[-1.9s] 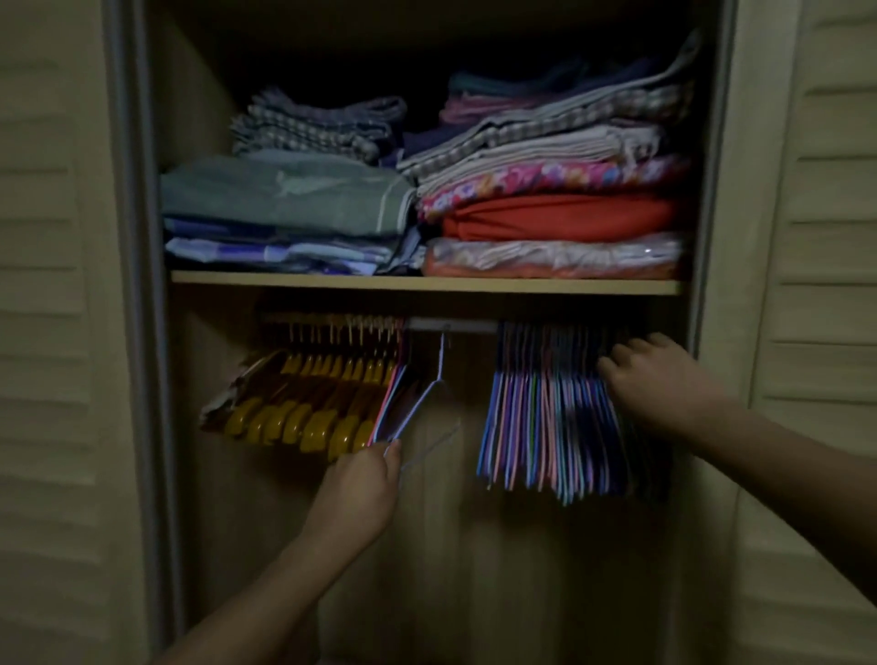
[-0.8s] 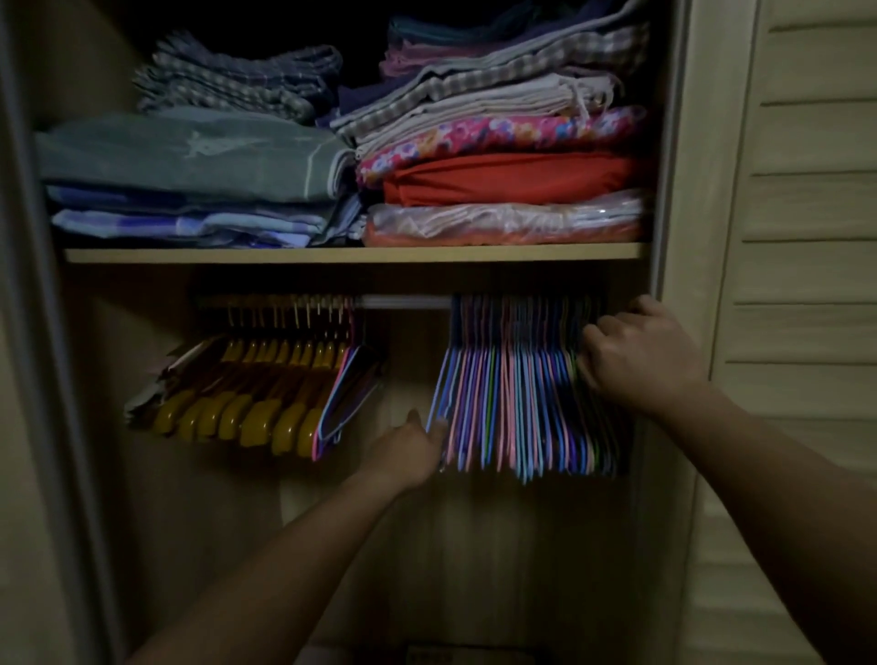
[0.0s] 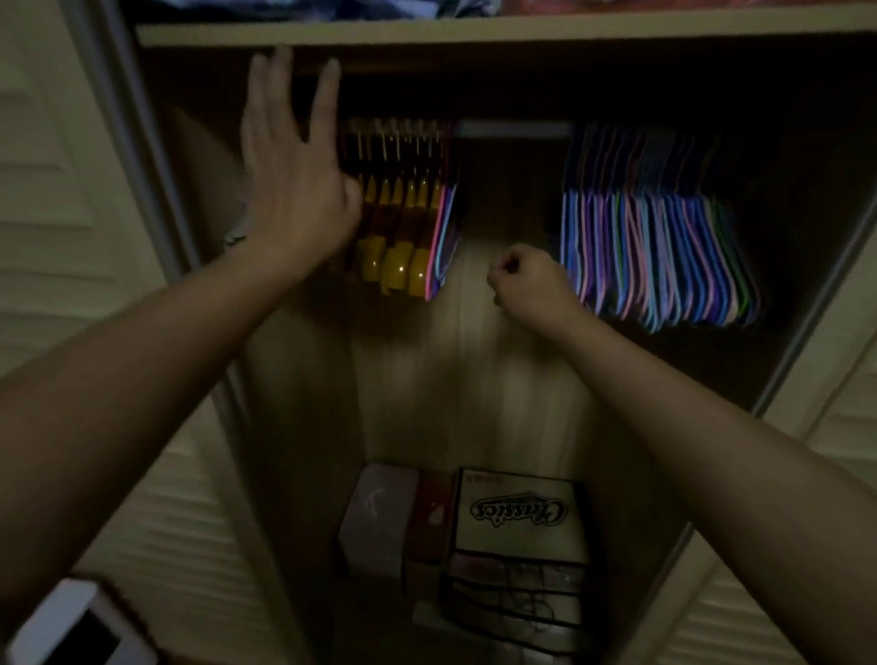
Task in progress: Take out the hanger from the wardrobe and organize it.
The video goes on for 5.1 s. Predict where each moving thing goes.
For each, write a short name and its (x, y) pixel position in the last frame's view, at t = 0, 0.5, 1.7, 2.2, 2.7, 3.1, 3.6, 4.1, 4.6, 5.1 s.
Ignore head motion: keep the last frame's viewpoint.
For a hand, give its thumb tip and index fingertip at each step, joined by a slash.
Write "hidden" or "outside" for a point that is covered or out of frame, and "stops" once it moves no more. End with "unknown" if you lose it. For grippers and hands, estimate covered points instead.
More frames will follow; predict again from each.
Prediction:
light blue wire hanger: (448, 230) (441, 223) (423, 510) (384, 513) (376, 496) (433, 376) (519, 219) (539, 216) (526, 215) (528, 239)
left hand: (350, 171)/(325, 73) (306, 110)/(286, 11) (379, 525)/(353, 505) (271, 548)/(283, 559) (321, 512)/(336, 502) (435, 466)/(452, 412) (368, 314)/(376, 275) (354, 321)/(359, 290) (307, 334)/(319, 307) (299, 351)/(316, 337)
right hand: (494, 271)/(496, 279) (428, 249)/(443, 238) (493, 423)/(472, 420) (532, 478)/(538, 468) (447, 495)/(451, 511) (454, 394)/(441, 398) (516, 241)/(521, 220) (537, 258)/(543, 246) (491, 257)/(499, 249) (425, 266)/(432, 257)

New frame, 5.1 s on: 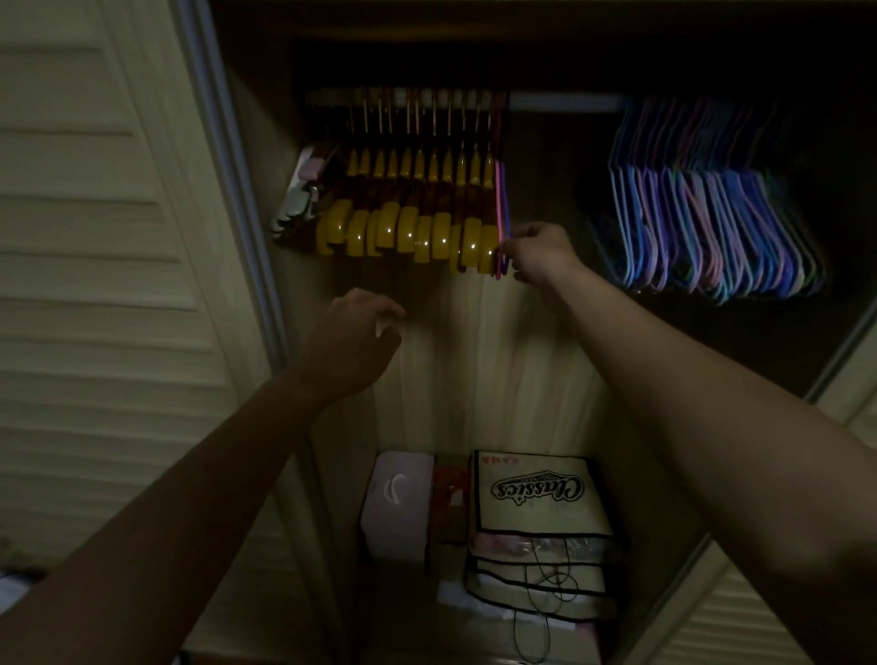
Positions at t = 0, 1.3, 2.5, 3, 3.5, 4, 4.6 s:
dark blue wire hanger: (506, 208) (593, 172) (613, 189) (610, 209) hidden hidden hidden
pink wire hanger: (499, 208) (499, 208) (499, 208) (500, 200) (583, 179) (622, 190) (625, 195)
left hand: (395, 332)/(401, 317) (365, 314)/(377, 297) (400, 327)/(410, 314) (376, 329)/(390, 314) (370, 327)/(382, 313) (392, 328)/(402, 315) (406, 322)/(414, 313)
right hand: (504, 243)/(506, 233) (585, 116)/(587, 108) (625, 190)/(649, 177) (493, 240)/(504, 219) (606, 206)/(604, 192) (638, 238)/(659, 209) (635, 220)/(655, 215)

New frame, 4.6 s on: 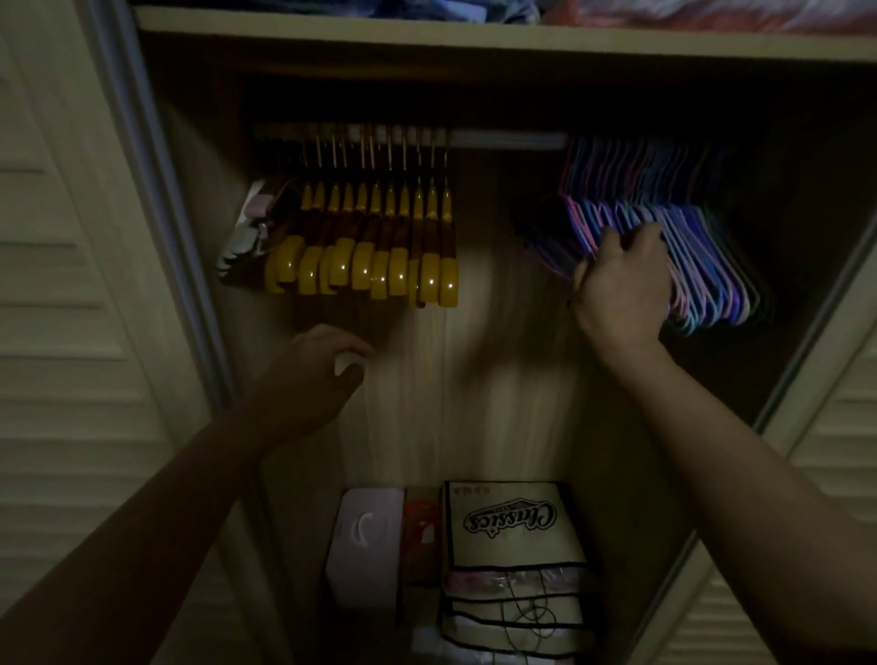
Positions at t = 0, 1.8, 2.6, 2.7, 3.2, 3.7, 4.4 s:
pink wire hanger: (578, 233) (564, 245) stops
gold hanger: (448, 240) (402, 553) (440, 473) (457, 450) (529, 248) (501, 217) (531, 236)
right hand: (589, 256)/(607, 250) (510, 456)/(505, 464) (460, 473)/(445, 488) (443, 442)/(434, 459) (529, 278)/(531, 238) (497, 231)/(500, 225) (430, 245)/(447, 241)

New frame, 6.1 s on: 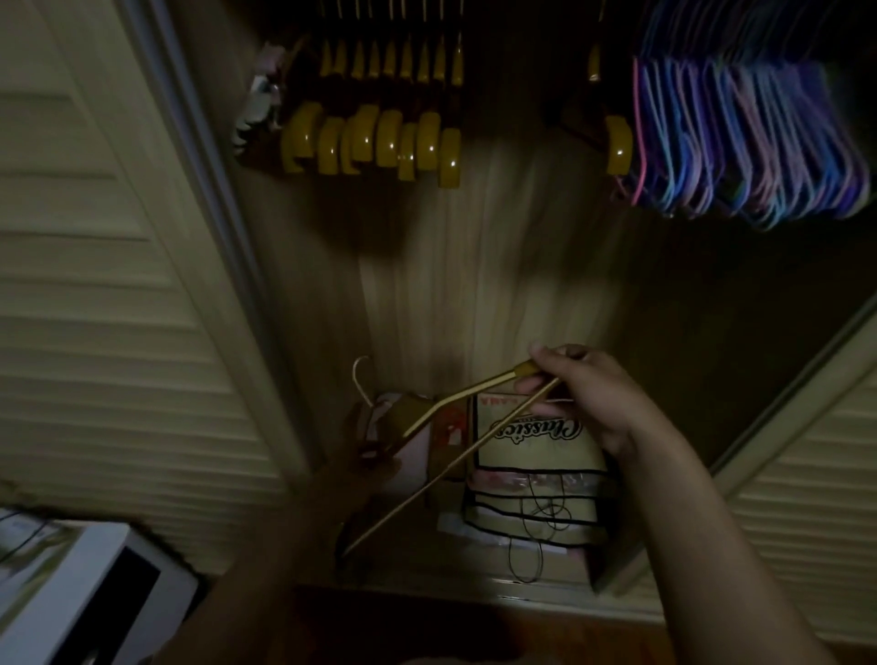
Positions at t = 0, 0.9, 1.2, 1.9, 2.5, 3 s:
gold hanger: (425, 439) (429, 392) (469, 376) (530, 92) (529, 37) (561, 44)
left hand: (398, 462)/(368, 401) (387, 447)/(389, 433) (491, 442)/(479, 409) outside outside outside
right hand: (528, 346)/(523, 368) (508, 428)/(500, 439) (444, 399)/(438, 412) (534, 151)/(536, 171) (525, 68)/(535, 67) (560, 88)/(564, 65)

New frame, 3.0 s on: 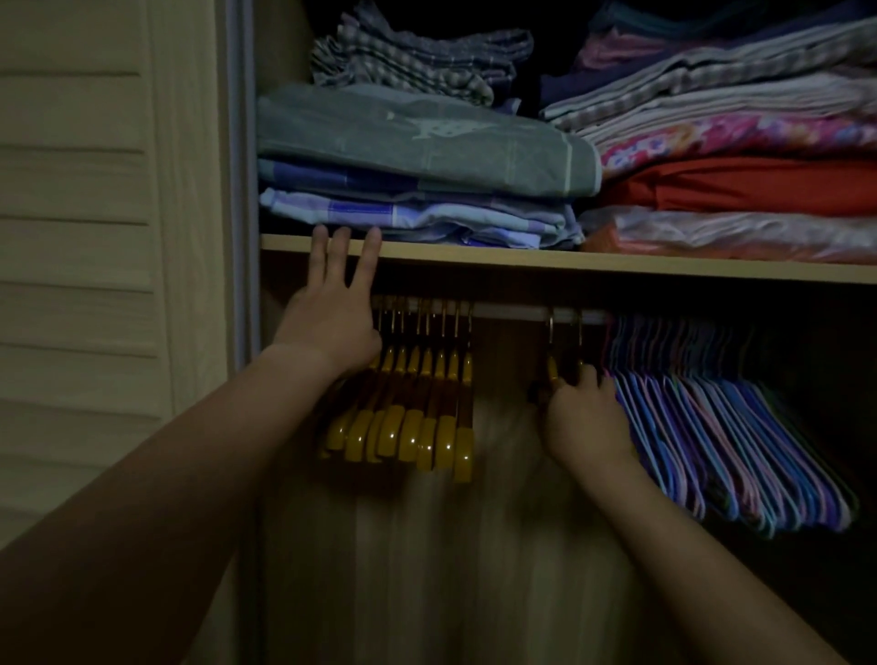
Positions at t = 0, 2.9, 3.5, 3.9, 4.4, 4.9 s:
gold hanger: (552, 387) (553, 443) stops
gold hanger: (466, 407) outside (469, 616) (487, 571) (520, 449) (513, 399)
left hand: (373, 325)/(368, 223) outside outside (480, 581)/(495, 577) (517, 473)/(529, 486) (417, 493)/(416, 476)
right hand: (554, 409)/(554, 389) (618, 653)/outside (517, 643)/(506, 646) (472, 591)/(480, 546) (517, 478)/(525, 456) (509, 415)/(522, 409)

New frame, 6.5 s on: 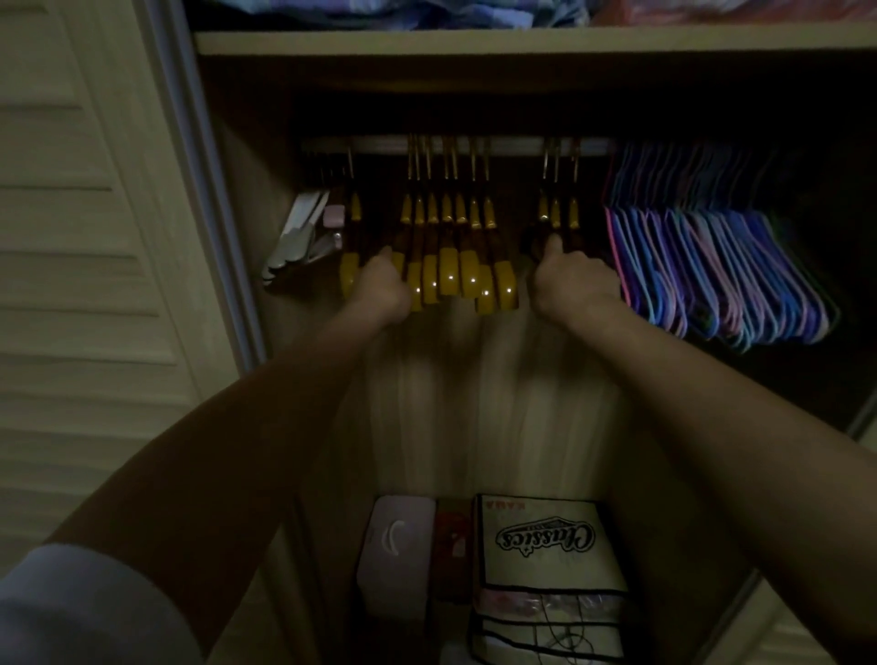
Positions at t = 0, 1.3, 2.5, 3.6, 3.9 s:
gold hanger: (543, 237) (565, 223) stops
bunch of gold hangers: (452, 247) (502, 248) (501, 240) stops
gold hanger: (354, 241) (356, 246) (423, 229) stops
brown hanger with pink ends: (334, 215) (334, 215) (336, 210) (355, 205) (359, 201)
left hand: (403, 281)/(395, 252) (384, 281)/(350, 258) (388, 261)/(360, 216) (356, 222)/(354, 198) (358, 216)/(359, 200)
right hand: (544, 271)/(554, 235) (496, 257)/(515, 245) (492, 246)/(508, 231) (489, 252)/(507, 238) (499, 252)/(514, 239)

